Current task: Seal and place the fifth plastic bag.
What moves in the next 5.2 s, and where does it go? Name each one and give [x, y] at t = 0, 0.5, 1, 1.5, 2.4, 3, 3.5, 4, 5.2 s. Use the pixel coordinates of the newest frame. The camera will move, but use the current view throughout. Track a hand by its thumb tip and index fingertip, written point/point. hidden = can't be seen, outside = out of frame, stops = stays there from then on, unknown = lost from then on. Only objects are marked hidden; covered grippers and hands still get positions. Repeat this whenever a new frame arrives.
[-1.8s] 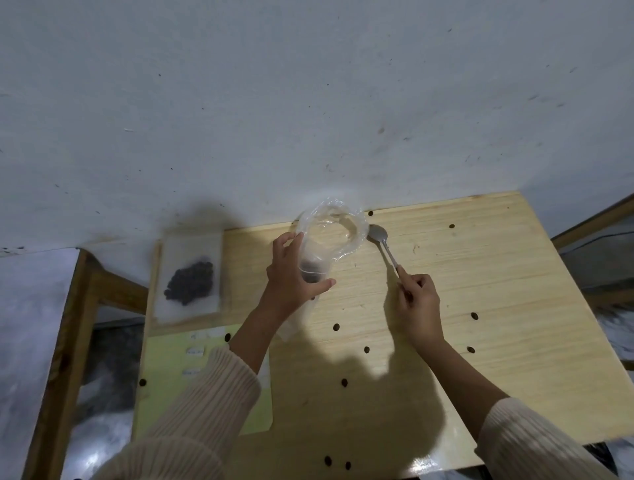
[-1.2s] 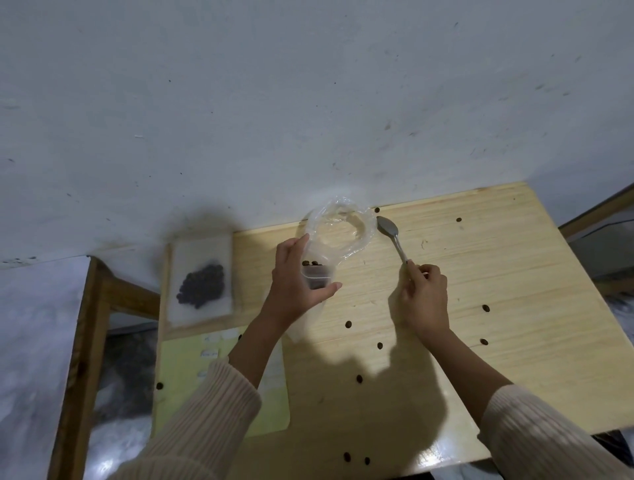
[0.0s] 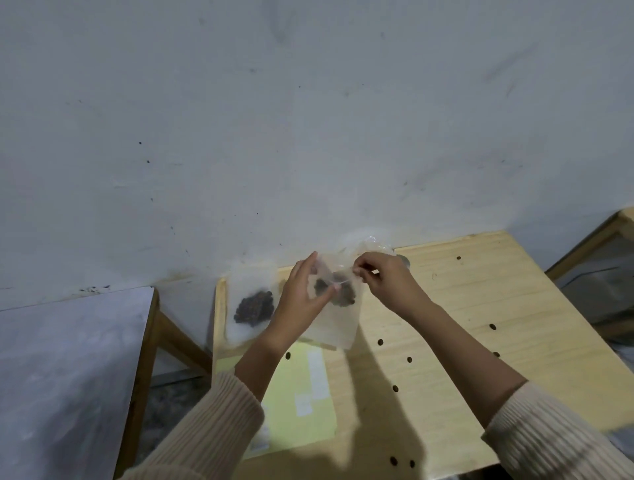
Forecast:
zip bag of coffee beans: [336, 297] [342, 255] [332, 277] [318, 289] [286, 289] [253, 323] [184, 406] [183, 419] [236, 358]
small white sticker label: [260, 387] [260, 387] [260, 387] [260, 387] [260, 387] [260, 387] [260, 387] [251, 385] [229, 324]
left hand: [339, 285]/[319, 253] [315, 224]/[316, 216] [310, 233]/[313, 226] [318, 244]/[316, 235] [282, 254]/[277, 239] [236, 281]/[225, 261] [163, 371]/[150, 356] [158, 385]/[140, 367] [212, 326]/[194, 304]
right hand: [360, 271]/[356, 276] [371, 226]/[368, 206] [363, 235]/[360, 231] [333, 251]/[335, 246] [317, 260]/[314, 251] [281, 276]/[282, 271] [267, 382]/[260, 387] [254, 379]/[251, 386] [228, 322]/[231, 319]

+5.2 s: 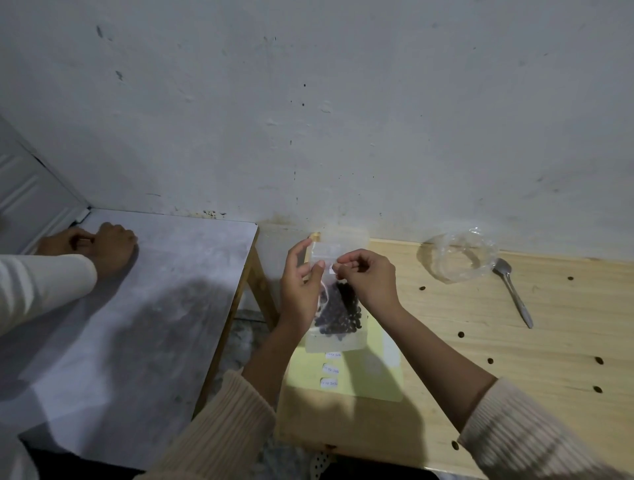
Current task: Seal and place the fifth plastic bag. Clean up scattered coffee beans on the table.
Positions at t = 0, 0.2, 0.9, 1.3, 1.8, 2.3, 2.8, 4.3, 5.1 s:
zip bag of coffee beans: [337, 297] [337, 296] [351, 289] [384, 265] [410, 261] [391, 264] [388, 263] [396, 268] [396, 268]
zip bag of coffee beans: [344, 265] [344, 265] [344, 265] [344, 265] [344, 265] [350, 260] [348, 259] [268, 313] [309, 285]
small white sticker label: [334, 267] [334, 267] [349, 259] [383, 237] [413, 235] [390, 243] [388, 243] [383, 249] hidden
small white sticker label: [338, 321] [338, 321] [338, 321] [338, 321] [338, 321] [338, 321] [338, 321] [335, 316] [333, 247]
left hand: [322, 263]/[311, 240] [321, 263]/[311, 242] [344, 255]/[329, 231] [369, 236]/[359, 217] [351, 231]/[351, 220] [352, 251]/[326, 241] [346, 250]/[327, 241] [260, 294]/[252, 278] [302, 271]/[302, 249]
right hand: [334, 264]/[338, 263] [334, 264]/[338, 262] [355, 255]/[371, 239] [390, 251]/[405, 236] [422, 248]/[431, 235] [398, 261]/[407, 244] [393, 269]/[401, 250] [345, 320]/[334, 317] [329, 248]/[325, 242]

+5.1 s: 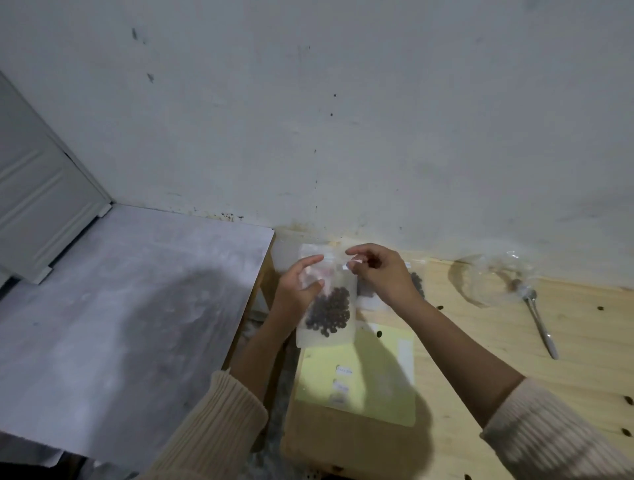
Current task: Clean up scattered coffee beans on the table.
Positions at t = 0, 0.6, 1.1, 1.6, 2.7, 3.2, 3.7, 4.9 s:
zip bag of coffee beans: [327, 300] [356, 296] [348, 299] [356, 296] [417, 289] [412, 292] [418, 290] [418, 290]
zip bag of coffee beans: [366, 290] [366, 290] [366, 290] [366, 290] [366, 290] [366, 290] [363, 275] [353, 278]
small white sticker label: [354, 261] [352, 263] [348, 268] [359, 268] [420, 262] [412, 266] stops
left hand: [320, 284]/[321, 260] [354, 280]/[354, 251] [344, 283]/[353, 253] [352, 261]/[355, 253] [417, 273]/[403, 256] [418, 280]/[399, 257] [362, 270]/[345, 255] [344, 286]/[341, 279]
right hand: [349, 262]/[346, 256] [356, 260]/[358, 259] [354, 264]/[355, 265] [360, 262]/[383, 243] [439, 279]/[441, 265] [425, 291]/[428, 272] [387, 285]/[389, 268] [370, 293]/[365, 272]

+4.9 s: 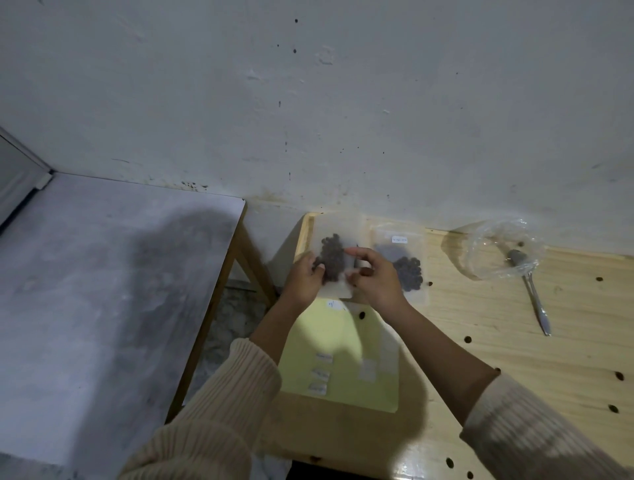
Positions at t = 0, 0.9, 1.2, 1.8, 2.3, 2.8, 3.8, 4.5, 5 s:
zip bag of coffee beans: [333, 257] [279, 316] [281, 318] [321, 288] [336, 287] [345, 290] [393, 276] [406, 263] [396, 262]
small white sticker label: [324, 358] [324, 354] [327, 339] [326, 259] [338, 253] [347, 257] [399, 242] [410, 235] [407, 237]
left hand: [321, 267]/[320, 258] [262, 321]/[265, 288] [262, 313]/[269, 290] [303, 279]/[316, 238] [320, 279]/[334, 242] [333, 278]/[348, 240] [384, 239]/[391, 223] [406, 248]/[392, 228] [368, 232]/[362, 220]
right hand: [350, 275]/[345, 252] [330, 358]/[321, 352] [337, 338]/[331, 344] [330, 257]/[331, 256] [347, 248]/[346, 250] [360, 253]/[353, 256] [422, 255]/[446, 223] [417, 258]/[425, 236] [404, 253]/[401, 239]

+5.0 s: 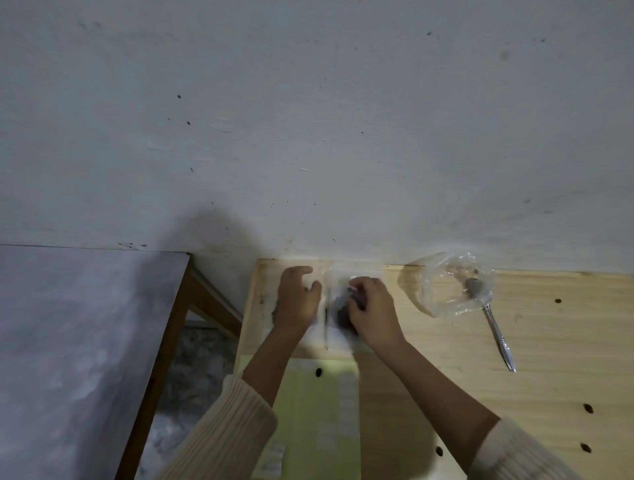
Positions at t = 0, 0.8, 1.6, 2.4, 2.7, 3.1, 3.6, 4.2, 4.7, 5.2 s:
zip bag of coffee beans: [291, 310] [290, 303] [218, 382] [246, 374] [292, 363] [319, 363] [313, 372] [320, 349] [352, 318] [361, 304]
small white sticker label: [272, 450] [272, 450] [272, 450] [297, 367] [292, 321] [315, 317] [310, 320] [314, 309] [352, 281] [357, 279]
left hand: [314, 281]/[309, 267] [278, 305]/[270, 292] [201, 379]/[195, 355] [225, 373]/[231, 342] [270, 352]/[286, 309] [299, 349]/[312, 301] [294, 354]/[303, 310] [306, 308]/[298, 293] [331, 283]/[329, 267] [350, 292]/[337, 278]
right hand: [353, 301]/[350, 285] [302, 317]/[302, 290] [279, 444]/[273, 433] [301, 360]/[294, 365] [296, 318]/[299, 318] [323, 310]/[325, 315] [321, 311]/[318, 316] [317, 306]/[354, 268] [369, 287]/[381, 280] [373, 289]/[379, 277]

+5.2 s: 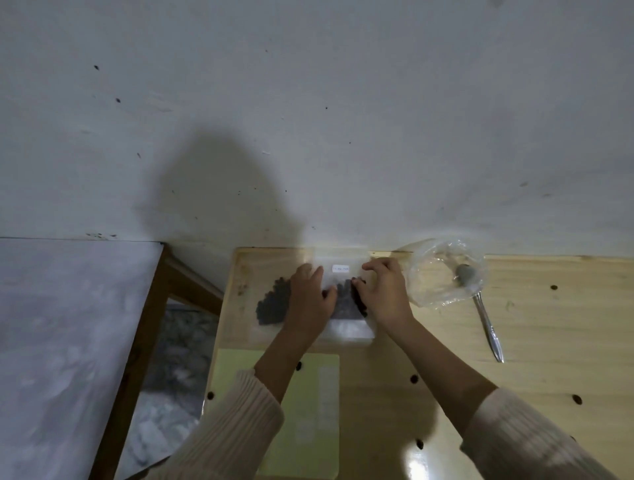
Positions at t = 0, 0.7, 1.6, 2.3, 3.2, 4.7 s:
zip bag of coffee beans: [272, 300] [265, 300] [235, 326] [173, 397] [237, 398] [349, 292]
small white sticker label: [248, 463] [248, 463] [248, 463] [246, 461] [254, 317] [349, 259]
left hand: [332, 283]/[320, 267] [266, 305]/[247, 281] [230, 311]/[222, 289] [172, 375]/[159, 354] [249, 353]/[236, 301] [326, 261]/[325, 242]
right hand: [357, 280]/[364, 266] [273, 316]/[277, 286] [262, 320]/[264, 294] [234, 474]/[233, 460] [257, 319]/[259, 318] [370, 270]/[376, 260]

